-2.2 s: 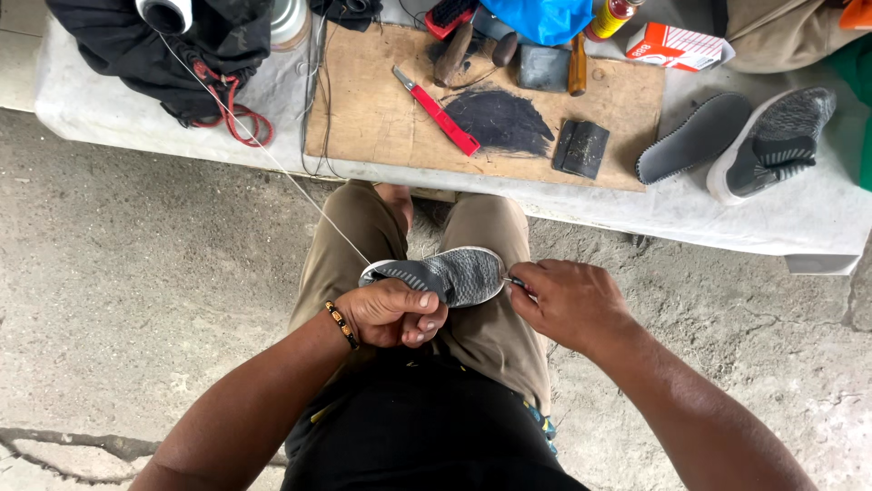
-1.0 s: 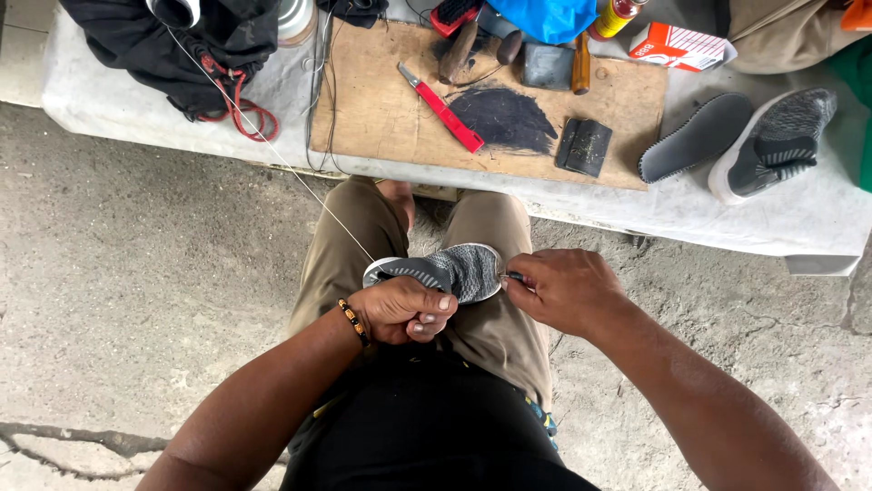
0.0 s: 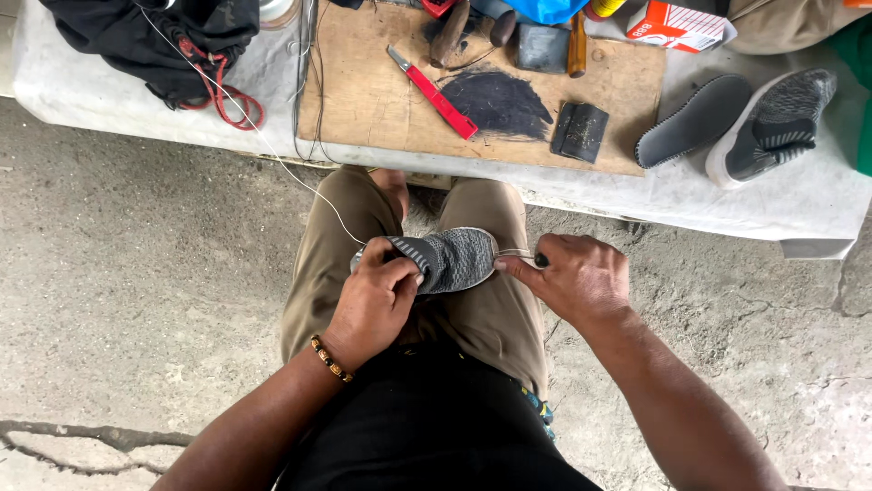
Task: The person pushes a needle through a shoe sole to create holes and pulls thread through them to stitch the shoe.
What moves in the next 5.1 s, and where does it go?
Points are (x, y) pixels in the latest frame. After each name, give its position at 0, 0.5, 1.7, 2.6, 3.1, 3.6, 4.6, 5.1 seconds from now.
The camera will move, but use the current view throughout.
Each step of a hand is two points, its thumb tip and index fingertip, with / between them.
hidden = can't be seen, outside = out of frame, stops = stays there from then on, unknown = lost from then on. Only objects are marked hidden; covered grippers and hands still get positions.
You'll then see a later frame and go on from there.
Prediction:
gray knit slip-on shoe: (431, 262) (431, 263) (424, 268) (432, 270) (440, 268) (431, 274) (449, 265) (447, 264)
dark-handled stitching awl: (537, 259) (589, 251) (528, 270) (545, 257) (532, 263) (520, 267) (525, 276) (519, 269)
white stitching thread: (308, 187) (306, 185) (299, 206) (305, 204) (350, 191) (341, 203) (322, 196) (322, 196)
left hand: (418, 276)/(417, 278) (414, 267)/(417, 260) (351, 256)/(349, 237) (370, 282)/(358, 260) (408, 290)/(410, 274) (359, 277)/(331, 294) (490, 271)/(471, 248) (486, 265)/(472, 247)
right hand: (501, 264)/(545, 267) (586, 237)/(569, 244) (518, 277)/(513, 261) (551, 256)/(538, 224) (580, 259)/(551, 274) (489, 263)/(520, 270) (518, 282)/(508, 256) (520, 274)/(502, 250)

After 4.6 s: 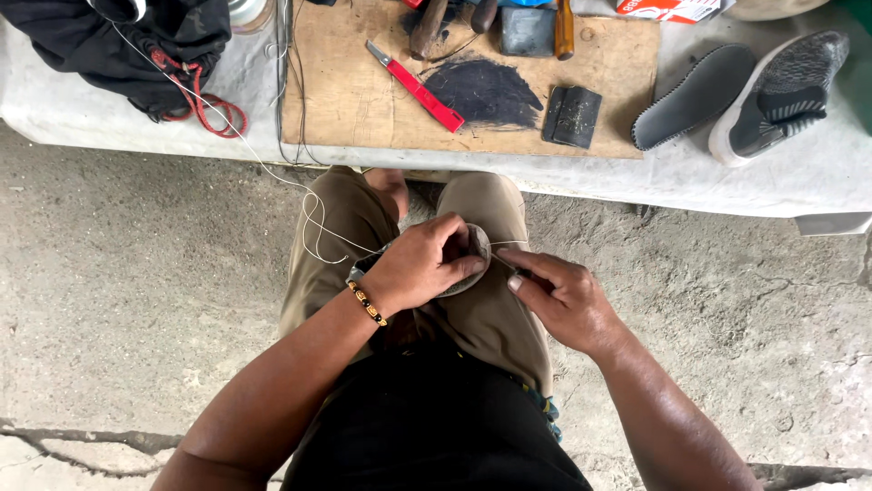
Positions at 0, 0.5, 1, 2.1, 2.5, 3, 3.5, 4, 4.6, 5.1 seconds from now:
dark-handled stitching awl: (519, 270) (513, 263) (503, 255) (525, 256) (527, 265) (525, 265) (526, 272) (530, 263) (529, 262) (524, 270)
white stitching thread: (311, 199) (311, 199) (311, 199) (311, 199) (292, 200) (294, 204) (306, 218) (311, 211) (269, 234) (299, 225)
left hand: (484, 267)/(464, 244) (480, 260)/(464, 242) (481, 264)/(462, 246) (441, 263)/(429, 226) (319, 289)/(323, 282) (398, 289)/(412, 282) (442, 285)/(432, 304) (425, 325)/(415, 314) (334, 372)/(349, 363) (426, 279)/(420, 300)
right hand: (512, 276)/(501, 250) (514, 268)/(495, 244) (512, 260)/(492, 251) (520, 269)/(504, 253) (529, 271)/(512, 261) (523, 274)/(511, 260) (522, 276)/(512, 264) (525, 268)/(514, 266) (519, 273)/(514, 265) (527, 273)/(513, 265)

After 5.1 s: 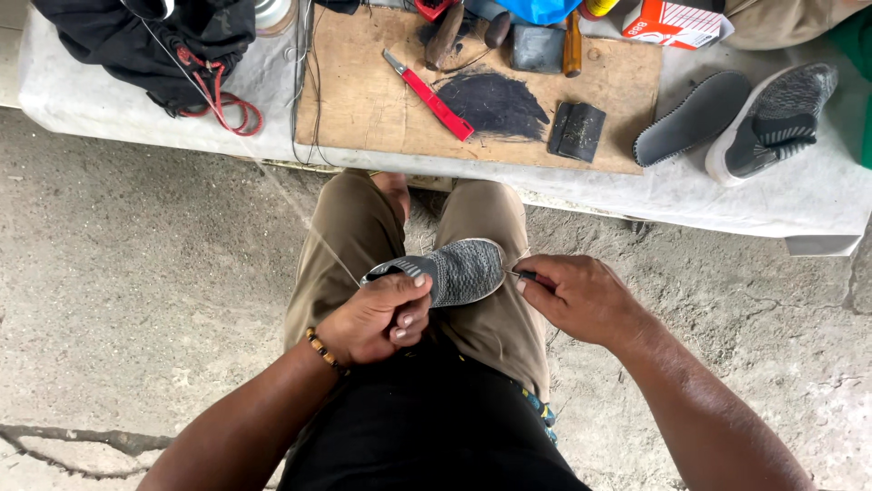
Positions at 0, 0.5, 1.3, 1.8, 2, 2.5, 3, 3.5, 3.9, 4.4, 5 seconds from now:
dark-handled stitching awl: (525, 274) (519, 274) (518, 269) (523, 265) (516, 254) (532, 263) (524, 283) (536, 264) (522, 265) (540, 266) (542, 270)
white stitching thread: (307, 221) (311, 212) (301, 208) (305, 210) (301, 216) (306, 212) (297, 206) (296, 206) (307, 249) (303, 217) (314, 222)
left hand: (428, 280)/(422, 300) (450, 298)/(428, 315) (447, 296)/(422, 311) (447, 296)/(423, 313) (419, 294)/(424, 302) (419, 275)/(422, 276) (424, 283)/(427, 283) (422, 285)/(424, 281) (261, 246)/(264, 238) (369, 266)/(368, 243) (396, 280)/(397, 244)
right hand: (528, 278)/(514, 269) (517, 276)/(532, 280) (510, 268)/(520, 272) (511, 266)/(525, 267) (514, 267)/(520, 268) (511, 262)/(536, 263) (511, 260)/(496, 273) (512, 267)/(523, 265) (494, 269)/(521, 260) (532, 266)/(528, 251) (538, 275)/(533, 264)

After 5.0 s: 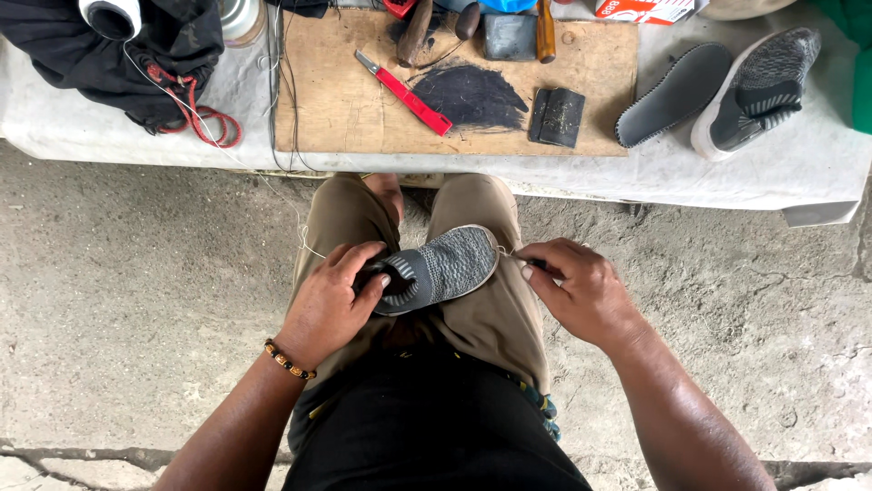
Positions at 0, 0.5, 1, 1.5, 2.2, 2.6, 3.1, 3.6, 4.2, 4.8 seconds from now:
dark-handled stitching awl: (531, 261) (564, 268) (520, 259) (533, 265) (508, 267) (530, 270) (511, 272) (508, 262) (497, 261) (481, 258)
white stitching thread: (300, 229) (302, 232) (320, 257) (333, 246) (324, 246) stops
left hand: (386, 280)/(385, 245) (380, 275)/(377, 250) (302, 264)/(285, 288) (331, 263)/(317, 245) (463, 263)/(455, 222) (471, 263)/(454, 224) (465, 259)/(454, 221) (473, 270)/(455, 224) stops
right hand: (527, 266)/(522, 255) (578, 252)/(564, 206) (487, 257)/(513, 268) (498, 271)/(511, 246) (483, 269)/(482, 233) (526, 274)/(513, 268) (511, 279)/(497, 254) (516, 268)/(496, 251) (504, 267)/(492, 261) (483, 273)/(487, 266)

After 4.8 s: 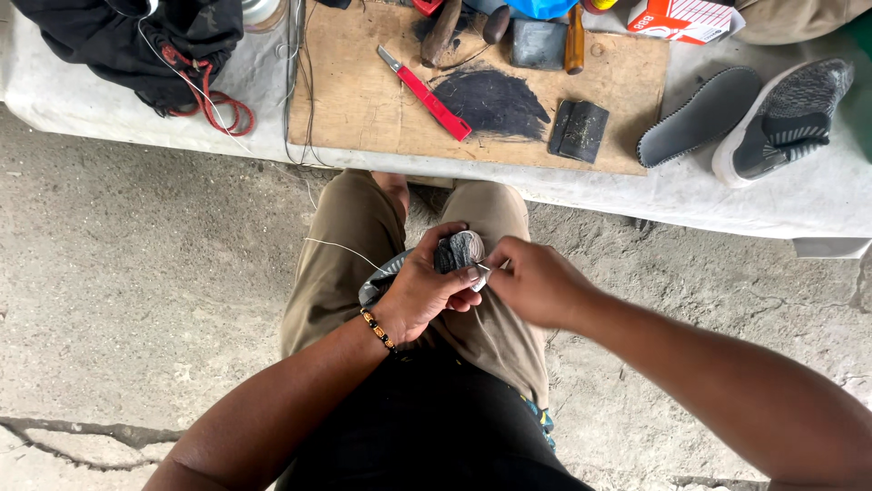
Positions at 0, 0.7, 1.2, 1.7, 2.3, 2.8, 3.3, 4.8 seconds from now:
dark-handled stitching awl: (490, 269) (525, 280) (502, 274) (490, 272) (508, 274) (522, 278) (522, 286) (498, 286)
right hand: (491, 284)/(495, 277) (532, 295)/(516, 272) (512, 291)/(506, 270) (495, 291)/(492, 284) (517, 286)/(521, 282) (530, 288)/(512, 280) (534, 293)/(510, 280) (505, 304)/(495, 299)

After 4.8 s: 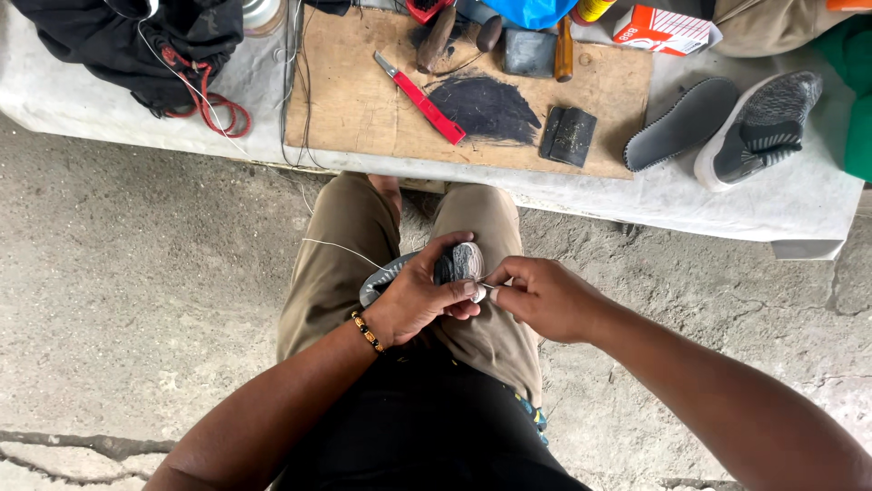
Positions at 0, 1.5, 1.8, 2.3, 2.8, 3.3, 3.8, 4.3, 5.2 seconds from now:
dark-handled stitching awl: (492, 286) (513, 286) (507, 289) (499, 293) (491, 291) (479, 291) (508, 277) (517, 273) (515, 275)
white stitching thread: (327, 244) (327, 244) (327, 244) (327, 244) (327, 244) (327, 244) (327, 244) (302, 236) (301, 237)
left hand: (477, 288)/(469, 237) (428, 295)/(422, 282) (449, 283)/(438, 298) (475, 293)/(469, 299) (479, 297)/(474, 304) (477, 299)/(471, 305) (448, 278)/(444, 294) (387, 294)/(376, 254) (399, 297)/(417, 287)
right hand: (499, 304)/(489, 299) (512, 296)/(497, 284) (512, 294)/(493, 280) (503, 297)/(489, 290) (485, 310)/(487, 313) (482, 303)/(499, 299) (501, 286)/(503, 277) (510, 282)/(505, 269) (508, 281)/(502, 272)

